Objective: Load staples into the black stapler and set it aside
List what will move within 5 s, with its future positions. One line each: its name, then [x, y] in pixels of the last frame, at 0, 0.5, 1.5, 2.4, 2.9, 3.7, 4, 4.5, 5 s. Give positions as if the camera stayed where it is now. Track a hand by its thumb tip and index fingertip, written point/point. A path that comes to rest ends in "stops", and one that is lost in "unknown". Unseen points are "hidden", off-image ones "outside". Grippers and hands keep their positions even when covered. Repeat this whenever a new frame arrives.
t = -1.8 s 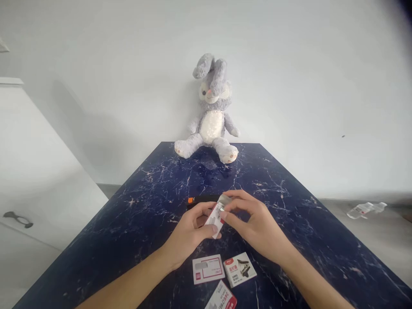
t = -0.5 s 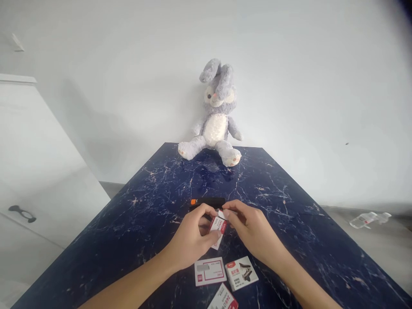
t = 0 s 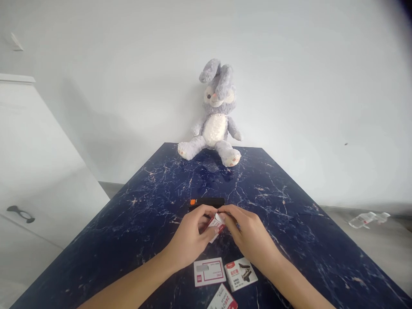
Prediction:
red and white staple box: [216, 227] [217, 229] [213, 240] [212, 245] stops
silver strip of staples: hidden hidden [230, 205] [230, 204] [228, 209] [245, 200] [246, 201] [251, 195] [232, 211]
left hand: [221, 227]/[222, 216] [222, 229]/[222, 215] [217, 226]/[216, 229] [194, 199]/[196, 202] [195, 197]/[196, 201] [194, 196]/[194, 203] stops
right hand: [225, 215]/[216, 214] [225, 214]/[217, 212] [231, 205]/[230, 208] [233, 204]/[226, 203] [231, 214]/[230, 213] [245, 201]/[243, 202] [246, 202]/[240, 199] [252, 195]/[249, 192] [234, 211]/[229, 208]

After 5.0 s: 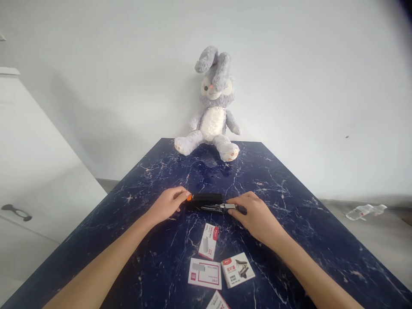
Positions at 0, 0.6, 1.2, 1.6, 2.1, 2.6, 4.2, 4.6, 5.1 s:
black stapler with orange button: [206, 201] [206, 200] [207, 201] [205, 201] [211, 200] [220, 212] stops
red and white staple box: [205, 273] [205, 273] [205, 273] [205, 273] [205, 273] [206, 273] [198, 241] hidden hidden
red and white staple box: [218, 301] [218, 301] [218, 301] [218, 301] [218, 301] [218, 301] hidden [199, 237] [202, 229]
white staple remover box with black picture: [238, 270] [238, 270] [238, 270] [238, 270] [238, 270] [237, 268] hidden [243, 268] [208, 183]
left hand: [189, 192]/[190, 200] [190, 192]/[190, 200] [192, 200]/[195, 190] [194, 210]/[197, 189] [209, 214]/[208, 196] [201, 293]/[210, 250] [197, 268]/[209, 200] [198, 268]/[206, 198] [201, 256]/[198, 194]
right hand: [231, 207]/[226, 203] [232, 206]/[228, 205] [238, 211]/[235, 195] [229, 219]/[228, 187] [225, 207]/[227, 184] [243, 270]/[241, 253] unknown

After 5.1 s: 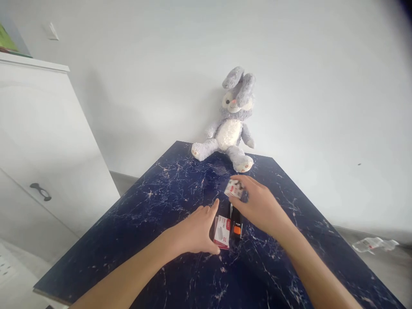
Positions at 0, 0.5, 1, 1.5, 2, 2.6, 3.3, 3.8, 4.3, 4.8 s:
black stapler with orange button: [236, 221] [236, 221] [238, 217] [238, 215] [238, 215] [237, 216] [238, 215] [237, 215] [247, 214] [326, 209]
red and white staple box: [223, 232] [222, 228] [224, 221] [226, 216] [228, 217] [228, 217] [229, 215] [229, 215] [240, 218] [322, 215]
white staple remover box with black picture: [235, 190] [223, 207] [225, 202] [225, 198] [226, 198] [229, 199] [228, 198] [228, 198] [238, 201] [307, 199]
left hand: [222, 256]/[218, 199] [225, 248]/[220, 215] [229, 240]/[222, 193] [225, 225]/[223, 196] [224, 221]/[222, 194] [228, 237]/[230, 197] [232, 231]/[232, 204] [228, 236]/[225, 193] [241, 236]/[240, 199] [328, 231]/[315, 203]
right hand: [235, 197]/[231, 180] [224, 198]/[220, 189] [240, 208]/[235, 203] [241, 208]/[235, 203] [241, 208]/[235, 204] [241, 208]/[236, 204] [241, 208]/[236, 204] [241, 208]/[236, 204] [249, 211]/[245, 204] [329, 209]/[319, 207]

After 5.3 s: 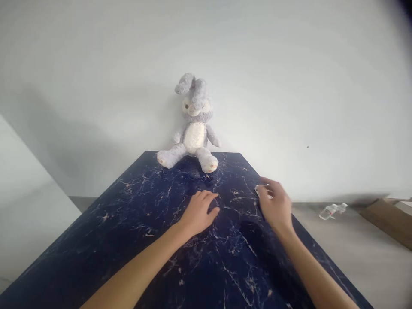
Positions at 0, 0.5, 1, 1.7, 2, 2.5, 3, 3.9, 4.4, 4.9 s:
black stapler with orange button: [276, 196] [276, 199] [276, 199] [276, 199] [276, 199] [276, 199] [276, 199] [278, 195] [238, 193] [188, 191]
red and white staple box: [269, 201] [267, 202] [267, 202] [267, 202] [267, 202] [267, 202] [267, 202] [272, 203] [234, 204] [181, 208]
white staple remover box with black picture: [259, 189] [259, 189] [259, 189] [259, 189] [259, 189] [259, 189] [259, 189] [262, 191] [227, 192] [180, 193]
left hand: [219, 209]/[219, 194] [185, 225]/[188, 208] unknown
right hand: [259, 186]/[260, 177] [199, 221]/[198, 208] stops

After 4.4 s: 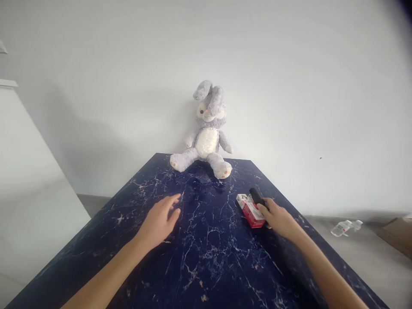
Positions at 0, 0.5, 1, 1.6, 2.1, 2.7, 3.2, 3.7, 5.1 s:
black stapler with orange button: [258, 202] [206, 196] [169, 204] [169, 209] [176, 213] [174, 209] [174, 209] [175, 210] hidden
red and white staple box: [254, 214] [199, 214] [155, 207] [151, 205] [156, 204] [153, 202] [152, 203] [149, 199] [191, 212]
white staple remover box with black picture: [243, 200] [196, 198] [165, 194] [165, 195] [168, 194] stops
left hand: [180, 208]/[182, 195] [194, 239]/[184, 197] [147, 220]/[159, 191] [147, 218]/[160, 200] [160, 207]/[165, 209] [159, 205]/[165, 206] [160, 210]/[163, 210] [150, 203]/[150, 203] [185, 213]/[188, 206]
right hand: [259, 204]/[260, 202] [205, 200]/[208, 199] [171, 198]/[177, 197] [175, 211]/[175, 205] [186, 215]/[187, 212] [184, 211]/[182, 205] [188, 210]/[185, 203] [197, 208]/[191, 209] [205, 202]/[203, 204]

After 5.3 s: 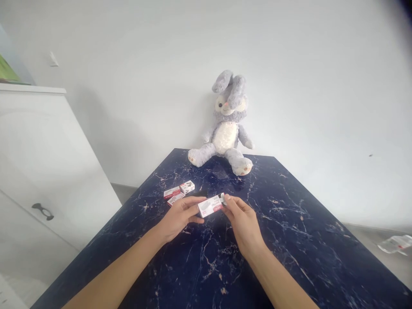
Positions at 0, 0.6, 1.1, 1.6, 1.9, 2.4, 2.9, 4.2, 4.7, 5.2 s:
red and white staple box: [210, 205] [208, 202] [165, 209] [169, 211] stops
left hand: [204, 206]/[208, 200] [205, 209]/[207, 196] [169, 196]/[172, 199] [180, 203]/[183, 192] [186, 213]/[190, 195] [174, 194]/[177, 187] [175, 194]/[179, 187] [231, 264]/[242, 243] stops
right hand: [226, 196]/[221, 199] [219, 202]/[215, 192] [224, 205]/[223, 201] [210, 212]/[216, 190] [205, 218]/[209, 191] [211, 211]/[211, 202] [209, 215]/[207, 217] [242, 226]/[242, 209] stops

